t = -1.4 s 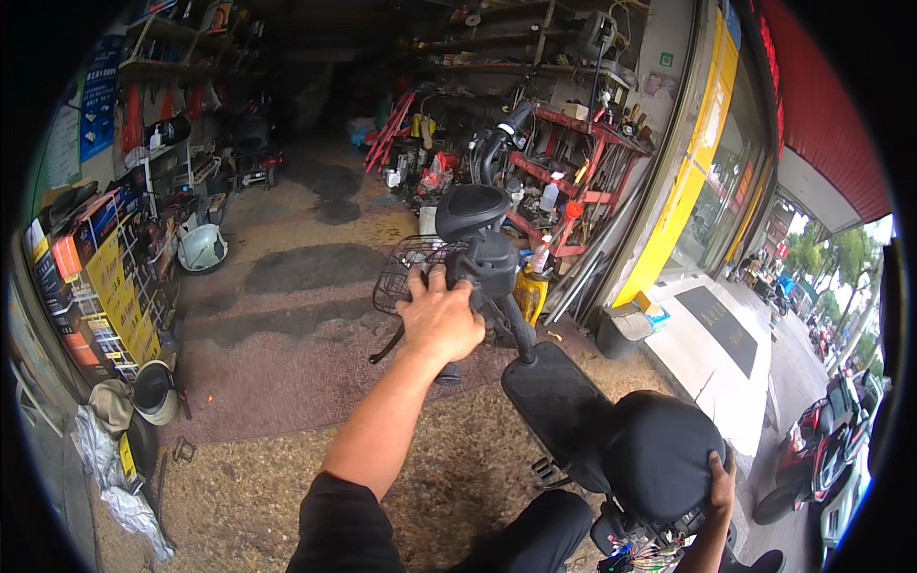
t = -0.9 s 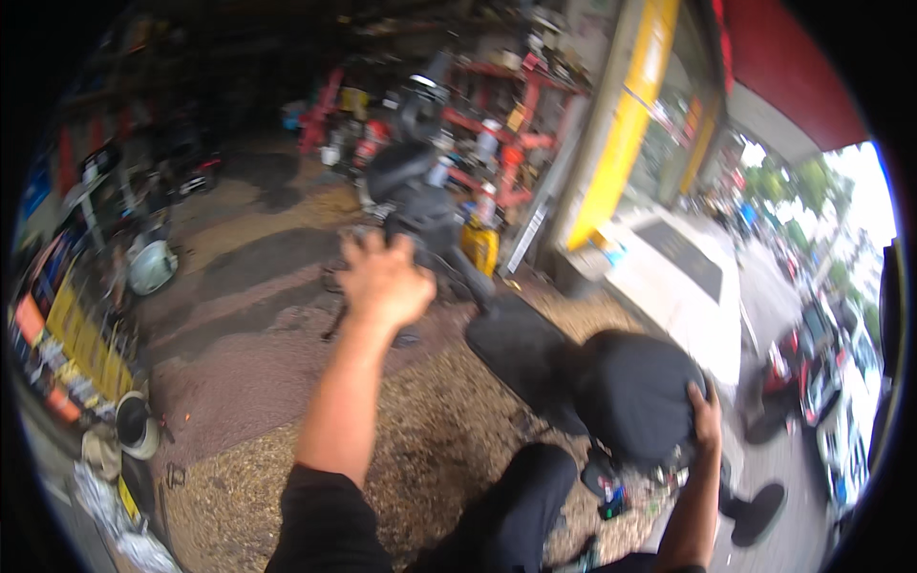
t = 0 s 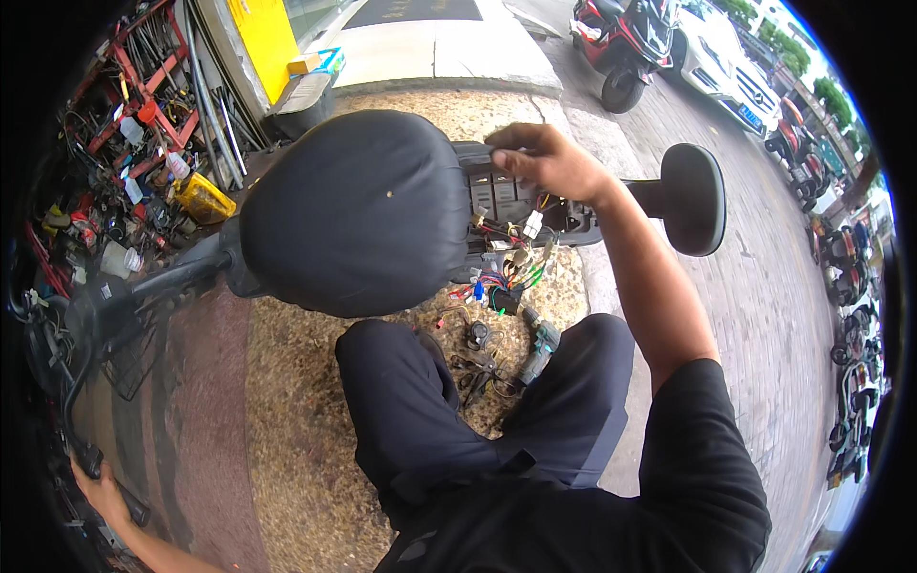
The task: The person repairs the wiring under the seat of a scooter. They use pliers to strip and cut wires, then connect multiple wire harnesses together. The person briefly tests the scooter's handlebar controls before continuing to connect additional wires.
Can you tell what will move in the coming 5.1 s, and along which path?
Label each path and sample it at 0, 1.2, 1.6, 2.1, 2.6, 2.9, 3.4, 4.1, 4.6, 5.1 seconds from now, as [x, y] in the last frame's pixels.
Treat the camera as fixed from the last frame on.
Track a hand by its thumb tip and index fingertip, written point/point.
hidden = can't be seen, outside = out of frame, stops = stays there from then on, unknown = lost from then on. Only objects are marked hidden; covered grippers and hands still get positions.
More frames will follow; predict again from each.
black electric scooter: [351, 236] [329, 237] [349, 237] [349, 232] [355, 200] [359, 189] [355, 191] [358, 191] [351, 208] [373, 176]
left hand: [96, 465]/[69, 447] [57, 381]/[30, 375] unknown
right hand: [494, 158]/[488, 148] [430, 165]/[439, 123] [413, 171]/[438, 127] [417, 143]/[431, 115] [433, 102]/[447, 96] [437, 94]/[448, 92] [451, 90]/[449, 89] [441, 96]/[452, 91] [437, 92]/[445, 92] [475, 80]/[477, 85]

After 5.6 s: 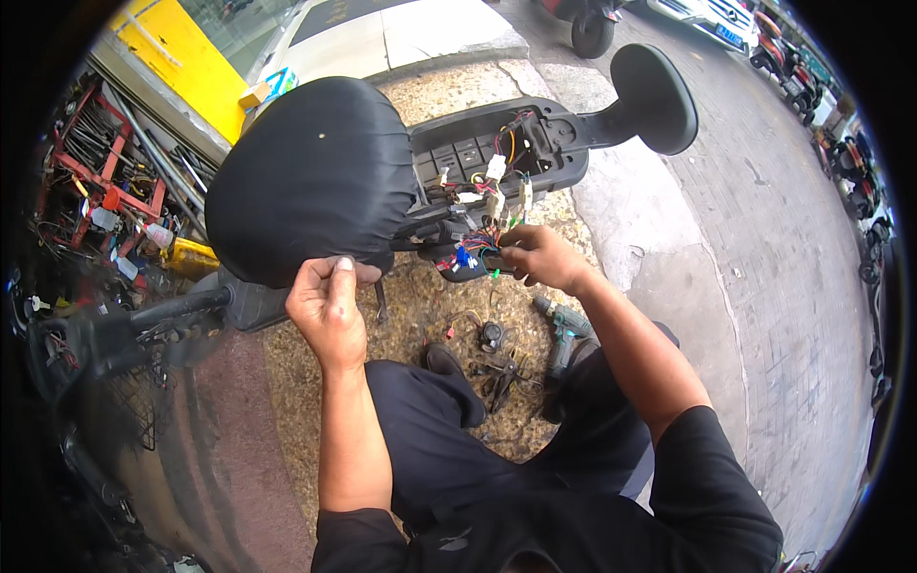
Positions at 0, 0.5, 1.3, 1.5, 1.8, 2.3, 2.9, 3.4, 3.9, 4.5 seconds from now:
left hand: [346, 259]/[354, 259] [472, 235]/[475, 228] [459, 231]/[458, 236] [467, 231]/[467, 225] [477, 233]/[480, 225] [470, 234]/[473, 236] [469, 242]/[458, 232] [488, 243]/[488, 244] stops
right hand: [502, 254]/[499, 245] [474, 262]/[474, 243] [493, 246]/[488, 239] [492, 237]/[495, 231] [500, 236]/[505, 222] [491, 245]/[490, 248] [498, 246]/[500, 251] [496, 250]/[499, 252] [491, 267]/[494, 259] [513, 208]/[506, 201]

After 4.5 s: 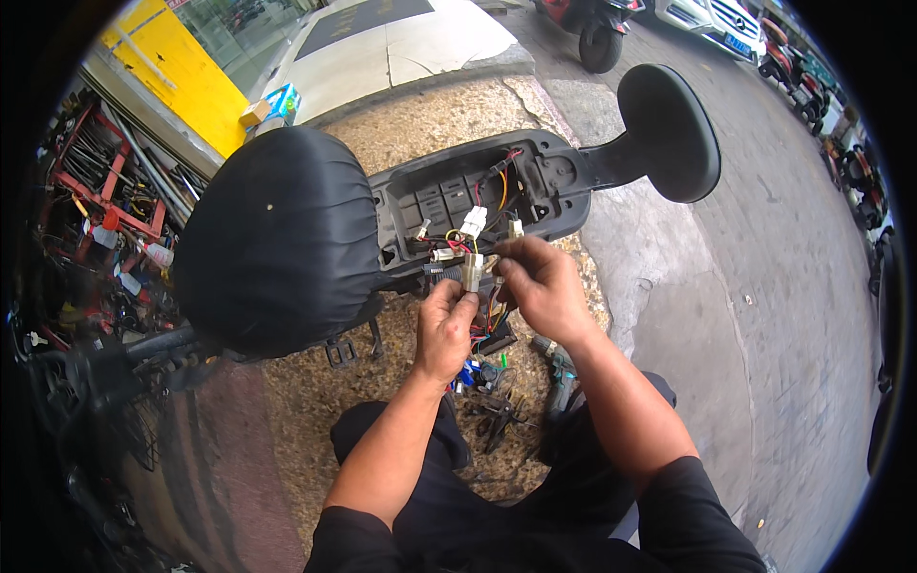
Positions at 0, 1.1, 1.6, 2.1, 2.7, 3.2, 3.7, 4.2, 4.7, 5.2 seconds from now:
multicolored wire harness with white connectors: [477, 294] [482, 294] [452, 304] [441, 301] [443, 302] [432, 296] [486, 275] [474, 259] [480, 239] [473, 243]
left hand: [473, 293]/[478, 299] [478, 294]/[479, 305] [424, 279]/[428, 286] [386, 269]/[403, 284] [386, 270]/[399, 289] [389, 274]/[416, 278] [424, 265]/[430, 251] [456, 234]/[442, 223] [405, 214]/[410, 219] [403, 218]/[407, 222]
right hand: [502, 263]/[495, 252] [507, 229]/[493, 205] [491, 251]/[482, 232] [468, 268]/[464, 255] [449, 252]/[445, 243] [441, 298]/[449, 264] [483, 281]/[475, 259] [471, 259]/[456, 248] [473, 244]/[474, 234] [457, 258]/[459, 239]

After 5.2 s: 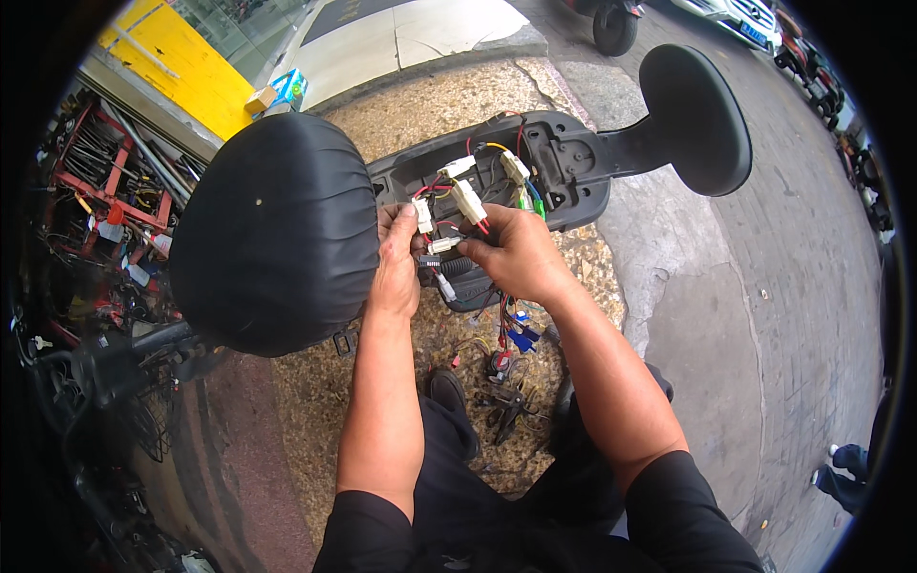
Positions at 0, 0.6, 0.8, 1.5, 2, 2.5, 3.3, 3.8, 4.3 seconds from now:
left hand: [409, 206]/[414, 209] [427, 234]/[415, 215] [439, 247]/[420, 221] [427, 236]/[420, 234] [409, 251]/[413, 268] [431, 272]/[439, 262] [438, 276]/[442, 262] [446, 276]/[445, 260] [440, 269]/[442, 258]
right hand: [467, 248]/[469, 228] [484, 234]/[496, 218] [495, 233]/[504, 216] [454, 264]/[462, 240] [449, 280]/[461, 281] [445, 296]/[450, 286] [452, 284]/[458, 289] [450, 282]/[461, 285] [460, 274]/[457, 283]

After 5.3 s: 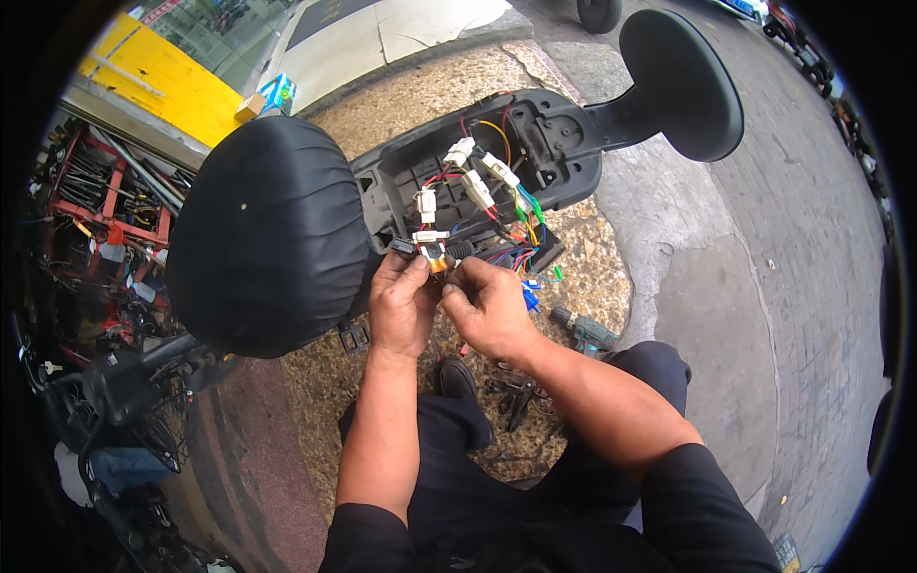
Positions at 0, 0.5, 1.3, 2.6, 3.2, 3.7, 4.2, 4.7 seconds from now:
left hand: [422, 258]/[429, 242] [435, 266]/[436, 239] [378, 261]/[381, 259] [433, 269]/[441, 255] [424, 264]/[433, 255] [427, 270]/[436, 286] [459, 325]/[466, 325] [448, 296]/[445, 295]
right hand: [452, 288]/[458, 289] [448, 269]/[441, 242] [460, 242]/[451, 248] [442, 253]/[444, 255] [459, 324]/[464, 319] [456, 281]/[464, 272] [463, 328]/[467, 321] [476, 318]/[485, 317]

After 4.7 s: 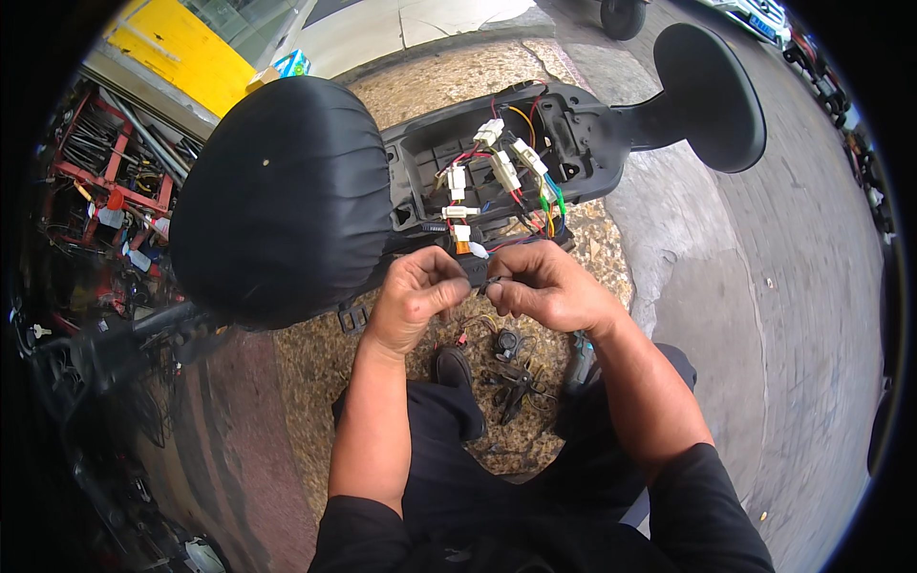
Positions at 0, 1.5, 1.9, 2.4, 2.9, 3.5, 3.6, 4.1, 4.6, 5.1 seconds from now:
left hand: [463, 279]/[459, 277] [441, 234]/[452, 216] [433, 228]/[450, 213] [435, 226]/[452, 213] [432, 226]/[449, 212] [467, 216]/[482, 225] [470, 216]/[486, 232] [474, 210]/[492, 228] [469, 209]/[487, 225] [458, 202]/[477, 216]
right hand: [491, 302]/[500, 302] [464, 253]/[478, 233] [458, 254]/[468, 230] [457, 254]/[465, 231] [457, 258]/[463, 231] [477, 233]/[494, 240] [480, 234]/[496, 240] [485, 222]/[503, 235] [481, 226]/[498, 244] [479, 236]/[494, 253]

